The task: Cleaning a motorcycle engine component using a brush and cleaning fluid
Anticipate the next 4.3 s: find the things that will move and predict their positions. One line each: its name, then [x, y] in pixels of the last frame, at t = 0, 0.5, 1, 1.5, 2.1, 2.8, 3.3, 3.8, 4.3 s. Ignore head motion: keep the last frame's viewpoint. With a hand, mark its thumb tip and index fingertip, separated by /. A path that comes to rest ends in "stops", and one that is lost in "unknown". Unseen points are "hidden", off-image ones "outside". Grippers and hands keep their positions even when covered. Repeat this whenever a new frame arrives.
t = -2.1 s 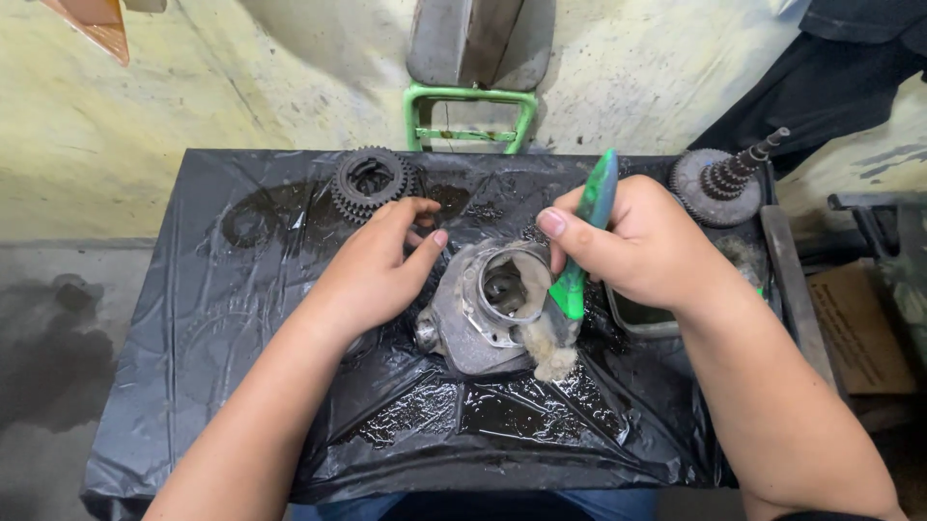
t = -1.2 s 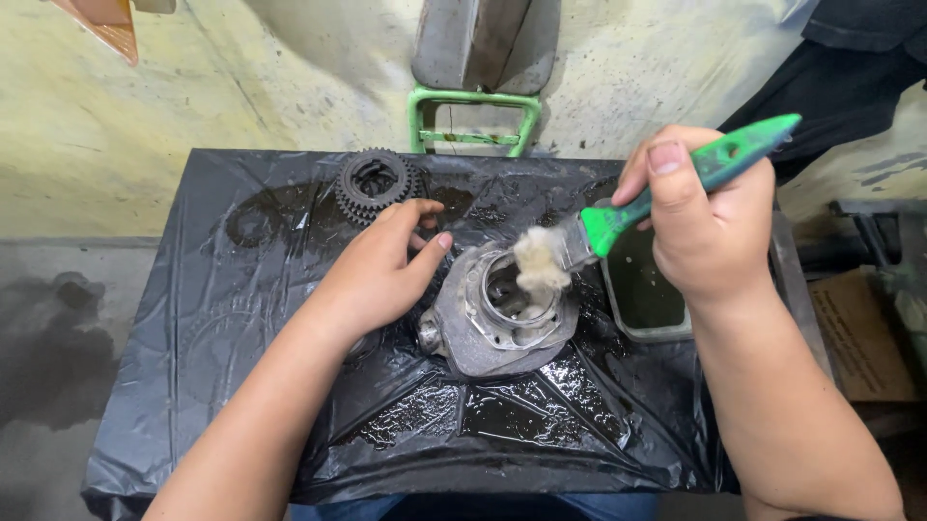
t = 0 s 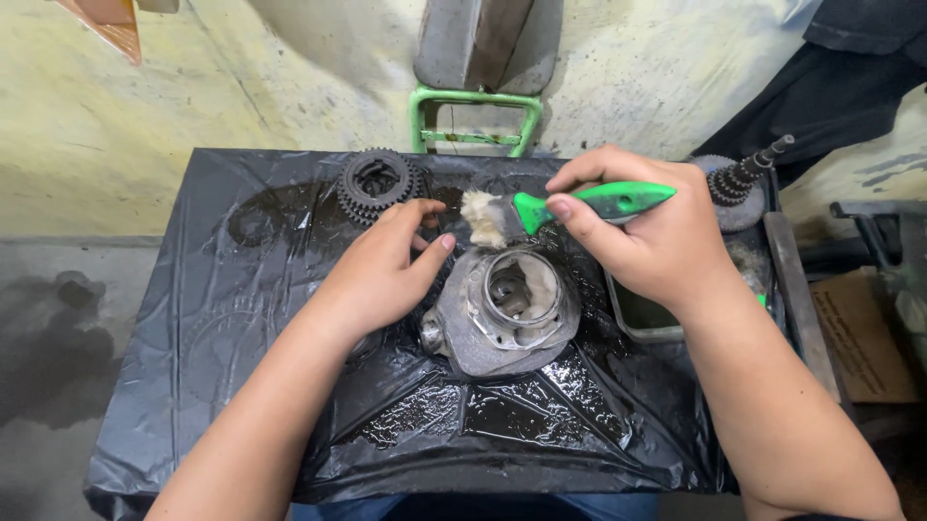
green-handled paintbrush with pale bristles: [568, 208] [587, 194] [571, 200] [569, 203] [563, 196] [561, 198] [570, 196] [570, 196] [580, 196]
right hand: [556, 200]/[557, 193] [580, 162]/[593, 192] [573, 166]/[575, 195] [570, 169]/[572, 198] [569, 167]/[564, 195] [565, 167]/[558, 198] [573, 153]/[566, 191] [573, 161]/[567, 196] [577, 155]/[578, 194]

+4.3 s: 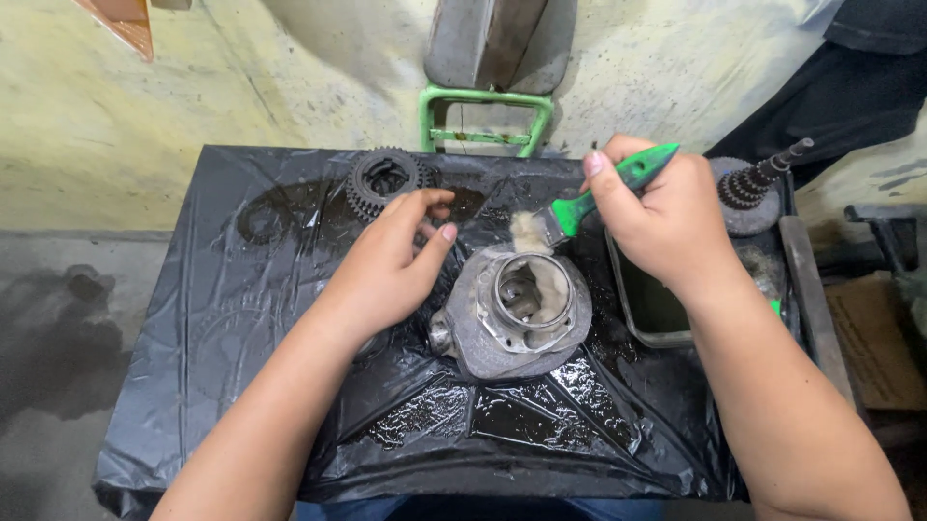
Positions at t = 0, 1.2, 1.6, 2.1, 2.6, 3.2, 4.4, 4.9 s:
green-handled paintbrush with pale bristles: [592, 198] [580, 208] [596, 201] [569, 209] [570, 216] [560, 219] [606, 219] [619, 232]
left hand: [447, 231]/[452, 199] [449, 206]/[468, 192] [438, 180]/[454, 164] [436, 196]/[457, 197] [443, 206]/[467, 207] [446, 210]/[468, 211] [449, 212]/[468, 200] [449, 212]/[466, 199]
right hand: [590, 156]/[591, 196] [574, 200]/[572, 199] [586, 167]/[581, 195] [569, 184]/[563, 215] [572, 179]/[570, 217] [558, 190]/[555, 223] [625, 177]/[599, 214] [659, 147]/[615, 211]

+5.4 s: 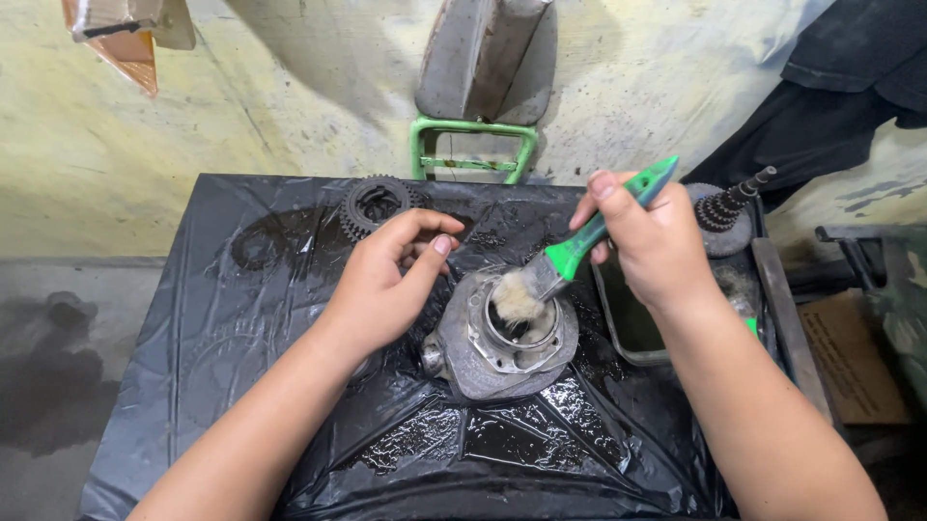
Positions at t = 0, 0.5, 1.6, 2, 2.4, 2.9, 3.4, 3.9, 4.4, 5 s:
green-handled paintbrush with pale bristles: [584, 242] [617, 218] [582, 286] [573, 287] [599, 273] [635, 216] [602, 242] [579, 228] [570, 229] [566, 226]
left hand: [441, 240]/[457, 225] [442, 241]/[458, 228] [443, 242]/[461, 231] [445, 243]/[463, 235] [449, 248]/[466, 240] [450, 250]/[465, 240] [451, 251]/[464, 241] [445, 242]/[460, 232] [428, 226]/[442, 213] [429, 228]/[443, 215]
right hand: [595, 172]/[574, 213] [660, 148]/[615, 198] [554, 265]/[571, 290] [547, 260]/[564, 293] [593, 232]/[584, 270] [655, 151]/[621, 203] [588, 208]/[597, 252] [583, 190]/[576, 229] [578, 184]/[566, 221] [580, 174]/[560, 208]

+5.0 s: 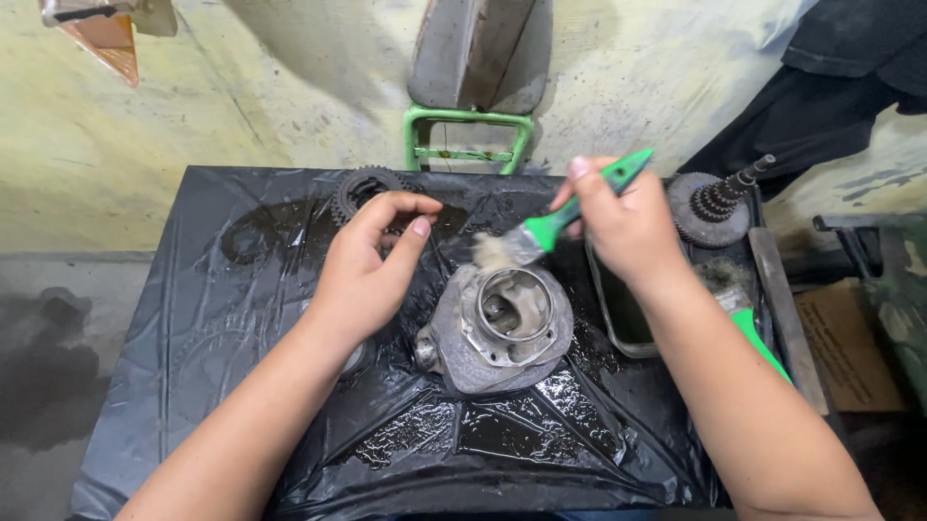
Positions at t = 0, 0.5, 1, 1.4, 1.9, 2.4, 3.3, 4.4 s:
green-handled paintbrush with pale bristles: [562, 217] [570, 210] [527, 237] [478, 290] [487, 374] [540, 360] [555, 228] [481, 322]
right hand: [576, 163]/[556, 198] [579, 157]/[564, 195] [524, 208]/[521, 237] [457, 333]/[459, 295] [476, 421]/[478, 393] [537, 391]/[529, 373] [543, 218]/[547, 221] [471, 360]/[461, 335]

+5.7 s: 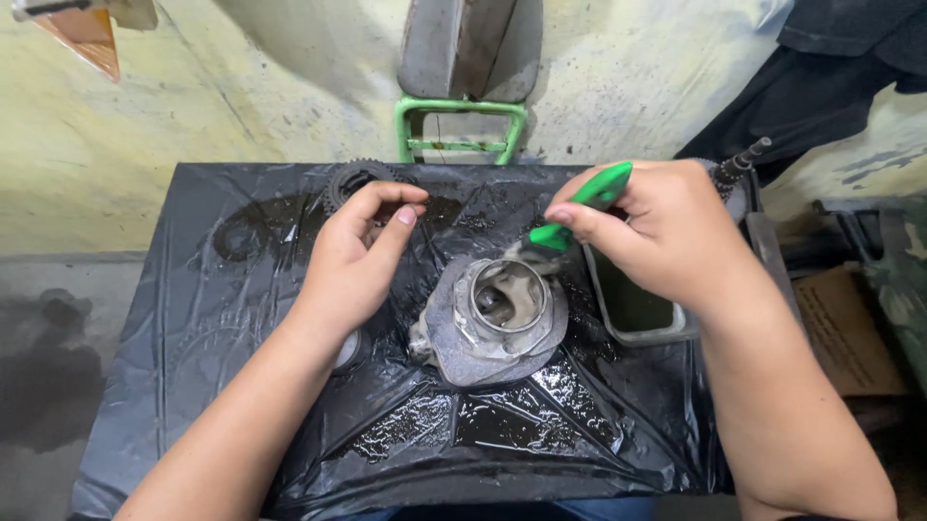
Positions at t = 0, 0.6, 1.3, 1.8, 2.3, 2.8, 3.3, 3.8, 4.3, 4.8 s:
green-handled paintbrush with pale bristles: [568, 220] [504, 244] [511, 337] [577, 275] [542, 230] [480, 303] [541, 332] [581, 228] [535, 227] [556, 220]
right hand: [560, 214]/[555, 212] [497, 246]/[490, 246] [494, 327]/[505, 359] [554, 236]/[561, 280] [532, 208]/[526, 234] [452, 302]/[466, 316] [515, 308]/[531, 345] [566, 175]/[583, 229] [521, 193]/[528, 232] [552, 175]/[566, 229]

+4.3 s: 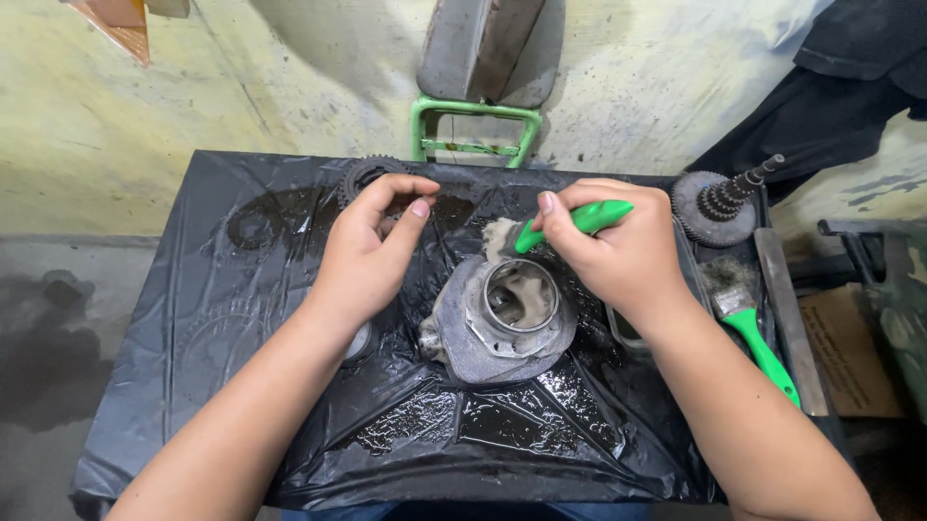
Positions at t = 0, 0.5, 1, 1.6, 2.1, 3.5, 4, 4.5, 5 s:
green-handled paintbrush with pale bristles: [553, 227] [574, 222] [561, 229] [526, 242] [484, 347] [557, 239] [545, 230] [544, 235] [560, 235]
right hand: [542, 194]/[546, 233] [572, 178]/[583, 231] [555, 189]/[571, 236] [511, 231]/[513, 247] [447, 387]/[486, 359] [541, 226]/[547, 248] [536, 219]/[532, 235] [531, 228]/[528, 240] [546, 217]/[554, 239]

